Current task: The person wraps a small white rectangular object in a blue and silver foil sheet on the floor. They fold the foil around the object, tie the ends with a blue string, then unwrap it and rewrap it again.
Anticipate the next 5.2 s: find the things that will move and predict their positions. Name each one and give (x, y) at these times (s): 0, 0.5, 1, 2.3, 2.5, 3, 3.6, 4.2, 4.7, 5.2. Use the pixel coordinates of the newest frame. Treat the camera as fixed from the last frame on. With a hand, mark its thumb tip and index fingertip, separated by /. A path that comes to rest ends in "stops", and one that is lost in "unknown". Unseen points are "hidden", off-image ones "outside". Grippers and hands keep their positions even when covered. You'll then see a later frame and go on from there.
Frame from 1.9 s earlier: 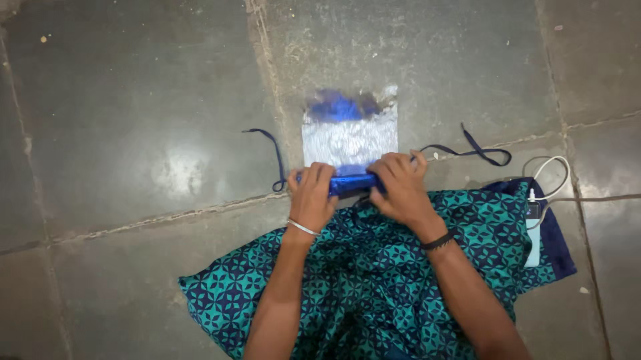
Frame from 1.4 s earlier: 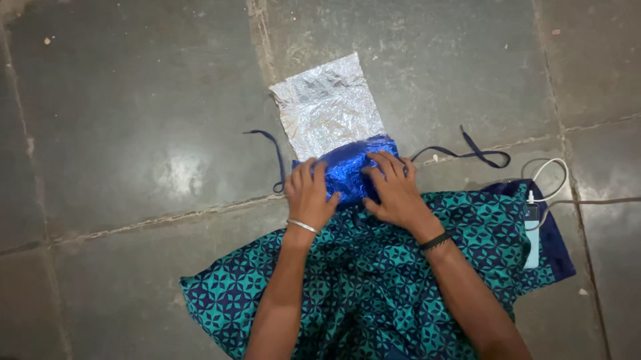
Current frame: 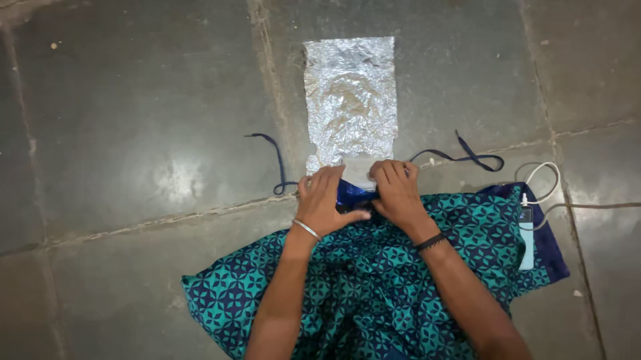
blue and silver foil sheet: (351, 120) (348, 120) (353, 120) (335, 113) (336, 113) (335, 113) (333, 117) (336, 119) stops
small white rectangular object: (359, 174) (360, 179) (351, 184) (349, 175) (348, 180) (349, 192) (347, 194) (345, 186) stops
left hand: (361, 210)/(340, 166) (336, 179)/(334, 173) (342, 181)/(332, 163) (347, 183)/(323, 156) (347, 182)/(323, 157) (343, 180)/(325, 159) (352, 223)/(341, 167) (334, 209)/(335, 171) (333, 209)/(335, 170) (329, 204)/(335, 170)
right hand: (373, 200)/(369, 173) (363, 222)/(358, 185) (349, 226)/(348, 180) (364, 209)/(350, 171) (363, 212)/(352, 177) (368, 213)/(345, 177) (362, 214)/(343, 177) (363, 204)/(350, 169) (368, 207)/(372, 200) (372, 197)/(371, 194)

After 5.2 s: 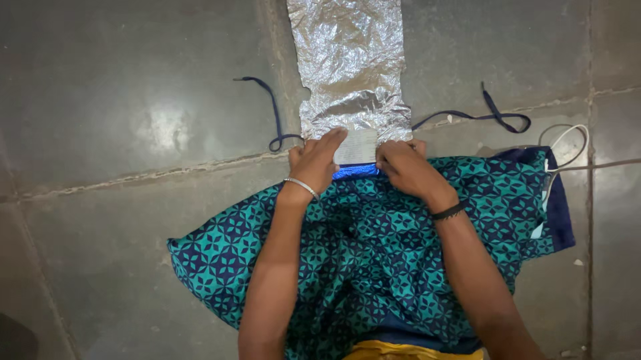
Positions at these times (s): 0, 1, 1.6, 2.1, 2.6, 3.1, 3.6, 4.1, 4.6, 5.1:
blue and silver foil sheet: (352, 75) (353, 75) (356, 74) (356, 76) (356, 75) (358, 76) (353, 73) (354, 77) (358, 75) (365, 72)
left hand: (335, 170)/(344, 133) (335, 167)/(343, 131) (337, 166)/(345, 130) (341, 166)/(351, 159) (345, 181)/(353, 160) (341, 177)/(353, 152) (349, 181)/(351, 161) (353, 171)/(351, 156) (350, 172)/(352, 151) (345, 162)/(350, 146)
right hand: (382, 164)/(381, 161) (376, 167)/(367, 158) (367, 181)/(366, 155) (370, 179)/(364, 150) (370, 179)/(359, 153) (369, 182)/(363, 152) (371, 185)/(361, 154) (372, 181)/(365, 149) (367, 178)/(366, 157) (369, 169)/(363, 147)

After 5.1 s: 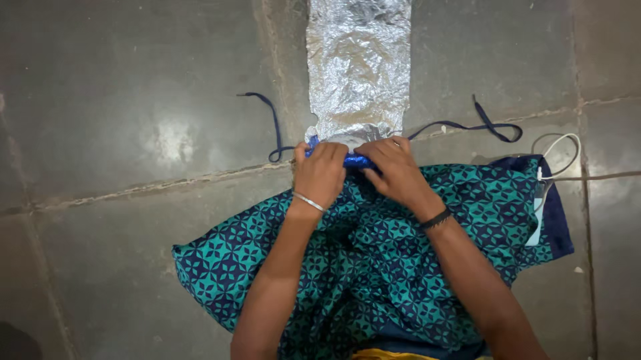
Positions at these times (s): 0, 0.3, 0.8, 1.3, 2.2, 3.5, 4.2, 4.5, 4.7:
blue and silver foil sheet: (359, 79) (348, 80) (344, 82) (347, 96) (346, 103) (349, 103) stops
left hand: (342, 166)/(346, 151) (351, 168)/(345, 146) (352, 163)/(332, 140) (349, 165)/(327, 132) (334, 153)/(323, 161) (357, 184)/(346, 138) (349, 155)/(329, 128) (340, 149)/(327, 143) (338, 146)/(326, 147)
right hand: (365, 172)/(358, 151) (366, 167)/(362, 138) (366, 159)/(375, 133) (367, 151)/(380, 126) (378, 151)/(373, 125) (359, 181)/(365, 135) (368, 158)/(379, 122) (371, 148)/(392, 120) (378, 142)/(391, 119)

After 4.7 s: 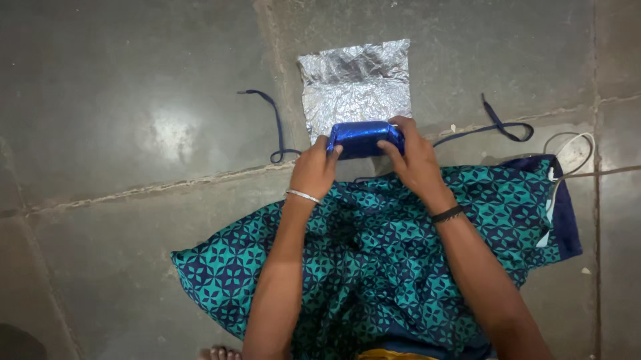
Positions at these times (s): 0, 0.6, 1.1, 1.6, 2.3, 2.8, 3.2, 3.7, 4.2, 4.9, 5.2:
blue and silver foil sheet: (358, 104) (353, 136) (355, 137) (356, 136) (351, 159) (356, 166) (358, 169) (356, 171) (365, 172) (365, 165) (358, 159)
left hand: (340, 146)/(328, 147) (339, 154)/(328, 161) (350, 162)/(328, 124) (339, 167)/(345, 138) (360, 198)/(335, 157) (358, 200)/(336, 169) (354, 198)/(337, 168) (353, 186)/(345, 155) (362, 196)/(354, 168) (361, 180)/(344, 164) (357, 170)/(340, 164)
right hand: (381, 142)/(394, 119) (364, 185)/(370, 131) (370, 183)/(362, 139) (363, 171)/(369, 140) (362, 182)/(366, 163) (360, 190)/(366, 167) (360, 187)/(370, 147) (364, 183)/(368, 163) (363, 184)/(367, 164) (400, 135)/(398, 130) (377, 157)/(375, 142)

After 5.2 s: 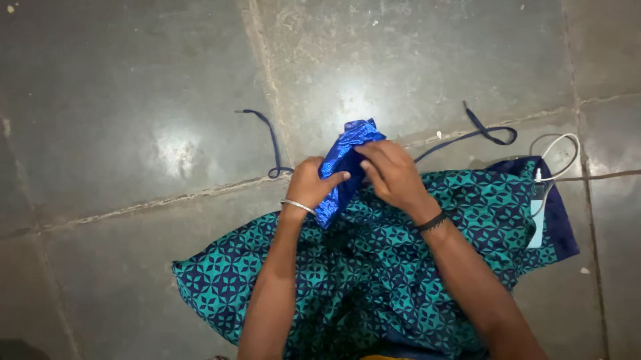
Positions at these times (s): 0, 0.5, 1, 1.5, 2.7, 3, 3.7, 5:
blue and silver foil sheet: (347, 165) (345, 192) (350, 201) (361, 153) (361, 179) (356, 184) (351, 186) (340, 168)
left hand: (347, 175)/(331, 170) (358, 184)/(346, 168) (365, 190)/(346, 176) (373, 183)/(351, 150) (329, 160)/(343, 164) (314, 156)/(341, 168) (310, 155)/(343, 160) (309, 148)/(323, 146)
right hand: (365, 162)/(362, 148) (353, 175)/(354, 155) (354, 169)/(362, 167) (381, 138)/(388, 135) (379, 151)/(357, 157) (376, 153)/(348, 158) (370, 160)/(354, 136) (381, 147)/(374, 133)

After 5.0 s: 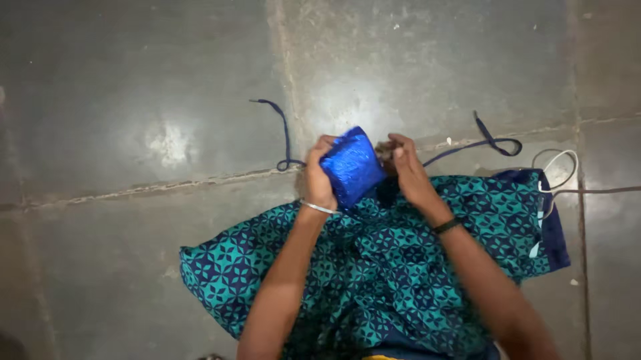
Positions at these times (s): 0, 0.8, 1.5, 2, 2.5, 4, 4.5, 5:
blue and silver foil sheet: (353, 168) (299, 150) (371, 211) (362, 207) (350, 185) (328, 163) (328, 163) (348, 178)
dark blue string: (430, 160) (398, 173) (437, 156) (431, 164) (436, 160) (409, 171) (404, 171) (403, 172)
left hand: (323, 146)/(337, 144) (259, 136)/(275, 133) (363, 161)/(376, 186) (364, 176)/(370, 183) (334, 158)/(335, 167) (298, 143)/(303, 148) (298, 142)/(304, 148) (330, 155)/(336, 160)
right hand: (394, 150)/(386, 136) (320, 185)/(316, 173) (401, 188)/(401, 187) (395, 192)/(392, 191) (385, 168)/(380, 167) (358, 200)/(348, 192) (361, 219)/(351, 217) (361, 215)/(356, 213)

